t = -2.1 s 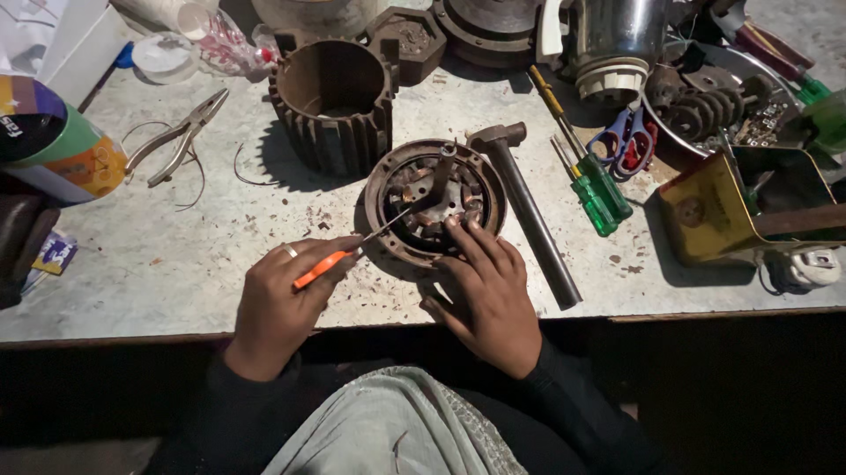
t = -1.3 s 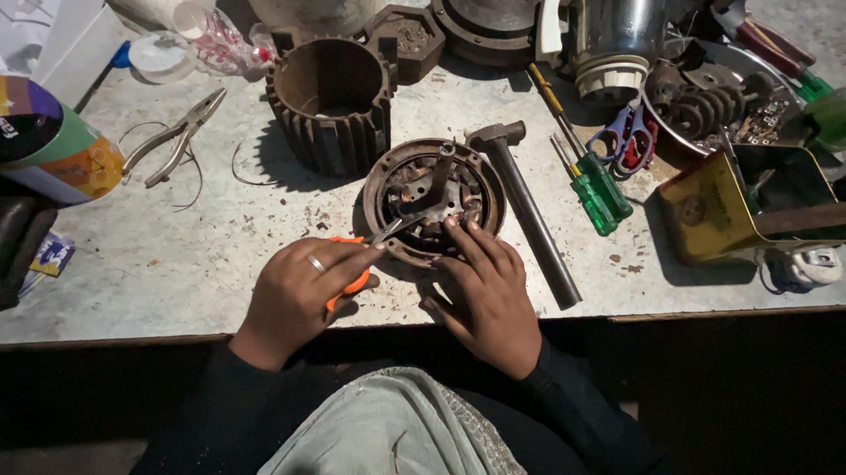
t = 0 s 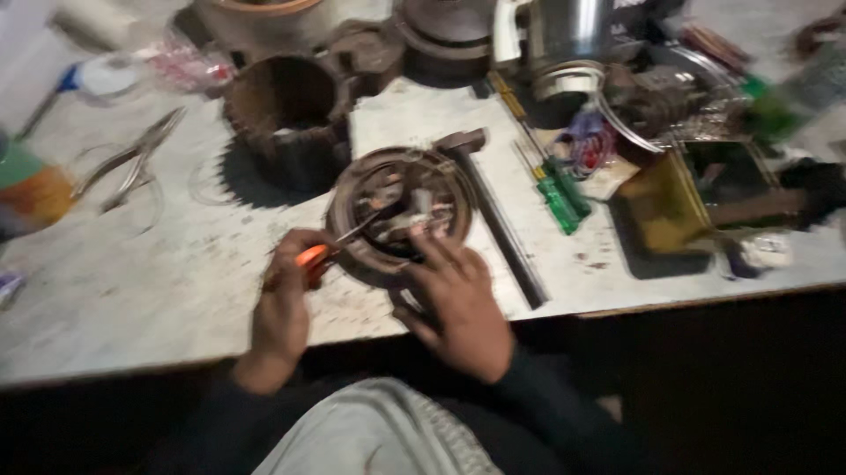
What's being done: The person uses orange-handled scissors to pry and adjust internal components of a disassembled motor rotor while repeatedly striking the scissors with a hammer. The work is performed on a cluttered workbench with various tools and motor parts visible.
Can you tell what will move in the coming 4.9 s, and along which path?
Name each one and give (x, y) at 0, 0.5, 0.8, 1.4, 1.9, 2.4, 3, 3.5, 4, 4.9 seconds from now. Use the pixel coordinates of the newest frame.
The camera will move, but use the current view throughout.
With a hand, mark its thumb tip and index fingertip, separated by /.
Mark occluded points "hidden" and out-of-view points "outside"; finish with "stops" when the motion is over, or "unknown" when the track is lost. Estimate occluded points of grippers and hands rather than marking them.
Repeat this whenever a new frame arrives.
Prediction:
orange-handled scissors: (328, 251) (324, 250) (326, 251) (325, 250) (326, 257) (319, 247) (315, 245) (304, 242) (298, 247) (310, 245)
left hand: (286, 252)/(329, 245) (292, 241)/(320, 236) (297, 243)/(326, 240) (309, 257)/(304, 242) (320, 280)/(322, 254) (310, 259)/(310, 246) (300, 254)/(308, 246) (290, 250)/(293, 237) (274, 262)/(274, 247) (292, 259)/(298, 251)
right hand: (398, 312)/(407, 261) (396, 315)/(406, 272) (398, 315)/(405, 271) (397, 316)/(405, 272) (399, 318)/(410, 274) (407, 318)/(409, 272) (400, 317)/(407, 272) (397, 321)/(406, 278) (392, 322)/(401, 279) (399, 318)/(407, 272)

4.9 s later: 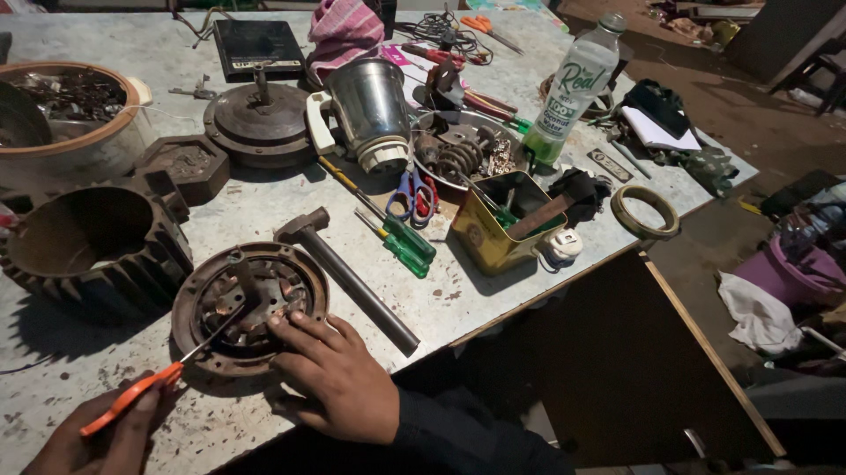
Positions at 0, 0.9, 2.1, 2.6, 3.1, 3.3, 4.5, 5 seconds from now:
orange-handled scissors: (169, 373) (139, 378) (184, 376) (171, 361) (159, 347) (158, 360) (145, 372) (148, 371)
dark metal hammer: (348, 280) (348, 280) (354, 279) (332, 275) (352, 249) (316, 300) (248, 357) (252, 352)
left hand: (148, 398)/(155, 387) (154, 382)/(124, 366) (173, 344)/(171, 343) (176, 313)/(171, 311) (142, 331)/(137, 329) (137, 345)/(131, 342) (119, 367)/(111, 362) (127, 364)/(119, 359)
right hand: (282, 410)/(277, 361) (284, 399)/(281, 354) (348, 345)/(351, 306) (347, 313)/(339, 275) (368, 336)/(383, 271) (344, 378)/(350, 312) (316, 413)/(297, 351) (317, 409)/(300, 352)

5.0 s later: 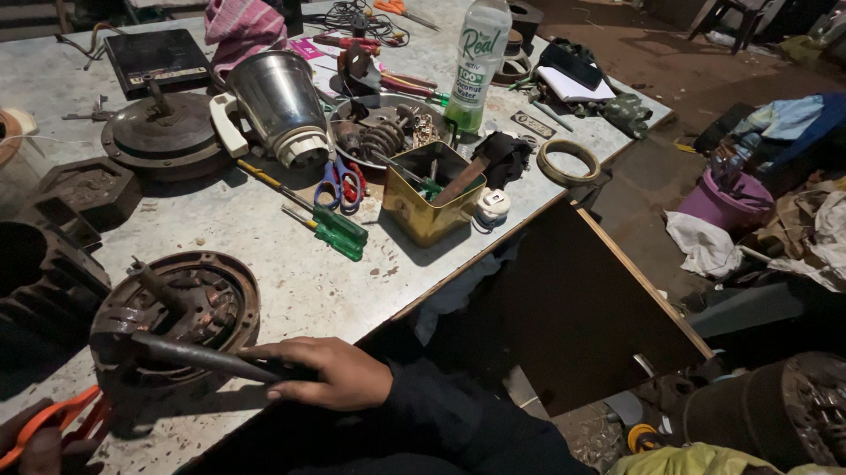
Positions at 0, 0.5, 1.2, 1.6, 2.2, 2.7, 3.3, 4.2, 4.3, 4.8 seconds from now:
orange-handled scissors: (93, 398) (92, 397) (91, 397) (93, 399) (93, 399) (93, 399) (93, 399) (55, 388) (51, 388) (69, 386)
dark metal hammer: (193, 356) (192, 353) (188, 356) (196, 349) (188, 358) (193, 352) (201, 348) (251, 298) (273, 252) (284, 251)
left hand: (80, 401)/(72, 399) (85, 400)/(77, 396) (88, 400)/(79, 393) (90, 395)/(81, 388) (97, 391)/(88, 384) (95, 395)/(87, 385) (65, 413)/(52, 399) (18, 414)/(1, 399) (8, 423)/outside (32, 420)/(13, 411)
right hand: (273, 400)/(248, 349) (276, 398)/(247, 348) (275, 400)/(247, 350) (278, 393)/(254, 346) (274, 402)/(250, 358) (277, 396)/(249, 350) (276, 391)/(250, 346) (303, 358)/(290, 305) (312, 350)/(308, 282) (327, 354)/(311, 286)

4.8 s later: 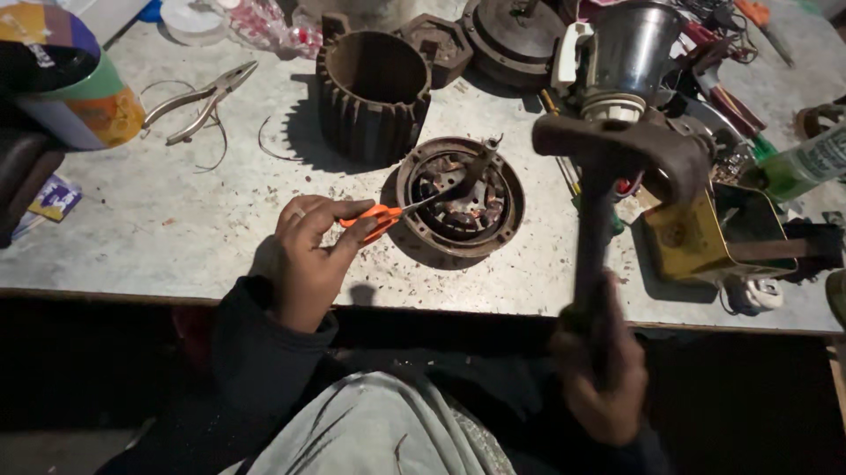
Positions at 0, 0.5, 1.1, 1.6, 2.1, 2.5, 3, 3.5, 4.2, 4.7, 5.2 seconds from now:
orange-handled scissors: (393, 214) (396, 216) (396, 221) (396, 222) (397, 209) (395, 210) (388, 212) (371, 231) (396, 230) (401, 241) (402, 236)
dark metal hammer: (595, 227) (583, 220) (497, 252) (486, 247) (504, 246) (554, 239) (559, 260) (532, 270) (526, 267) stops
left hand: (368, 222)/(364, 208) (375, 224)/(371, 209) (383, 232)/(375, 217) (380, 232)/(376, 217) (382, 232)/(377, 219) (373, 224)/(374, 206) (368, 231)/(370, 208) (352, 243)/(335, 235) (393, 232)/(377, 219) (386, 268)/(388, 252) (387, 253)/(381, 236)
right hand: (561, 337)/(592, 274) (537, 321)/(564, 263) (517, 325)/(522, 264) (520, 321)/(524, 264) (528, 315)/(530, 261) (562, 323)/(587, 270) (567, 329)/(579, 284) (553, 341)/(560, 292) (547, 335)/(551, 287) stops

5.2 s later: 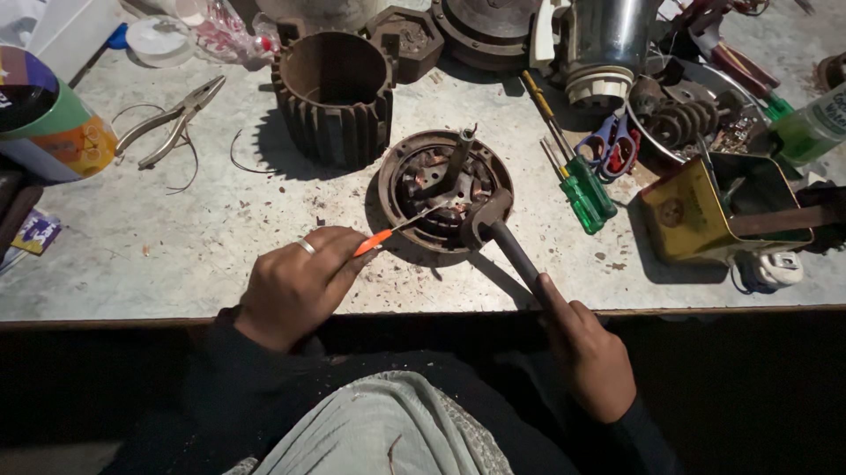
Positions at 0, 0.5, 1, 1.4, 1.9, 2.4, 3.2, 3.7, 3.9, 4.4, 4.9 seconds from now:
orange-handled scissors: (383, 236) (391, 234) (396, 240) (401, 237) (376, 211) (391, 231) (395, 235) (405, 238) (407, 237) (388, 217) (391, 219)
left hand: (367, 255)/(360, 238) (373, 267)/(376, 252) (379, 263)/(368, 251) (393, 270)/(391, 254) (359, 223)/(350, 216) (371, 255)/(369, 242) (374, 255)/(364, 248) (391, 254)/(372, 250) (389, 262)/(387, 241) (367, 238)/(353, 226) (370, 219)/(358, 216)

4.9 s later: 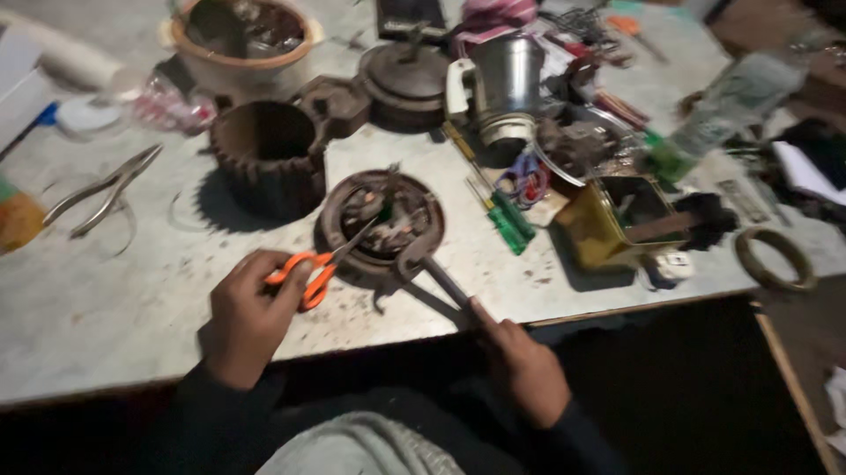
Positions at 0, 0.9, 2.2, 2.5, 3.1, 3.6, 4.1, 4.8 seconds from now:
orange-handled scissors: (326, 261) (332, 262) (324, 257) (323, 253) (303, 239) (305, 240) (284, 237) (297, 260)
dark metal hammer: (448, 285) (448, 284) (445, 287) (445, 291) (441, 293) (442, 303) (437, 305) (447, 292)
left hand: (306, 264)/(295, 263) (314, 289)/(313, 273) (312, 271)/(301, 265) (304, 259)/(298, 253) (280, 243)/(271, 237) (281, 241)/(282, 240) (259, 247)/(258, 237) (266, 282)/(277, 261)
right hand: (492, 353)/(479, 300) (484, 348)/(477, 297) (480, 353)/(471, 301) (483, 358)/(472, 300) (482, 369)/(472, 305) (476, 366)/(469, 311) (494, 385)/(469, 311) (484, 370)/(476, 304)

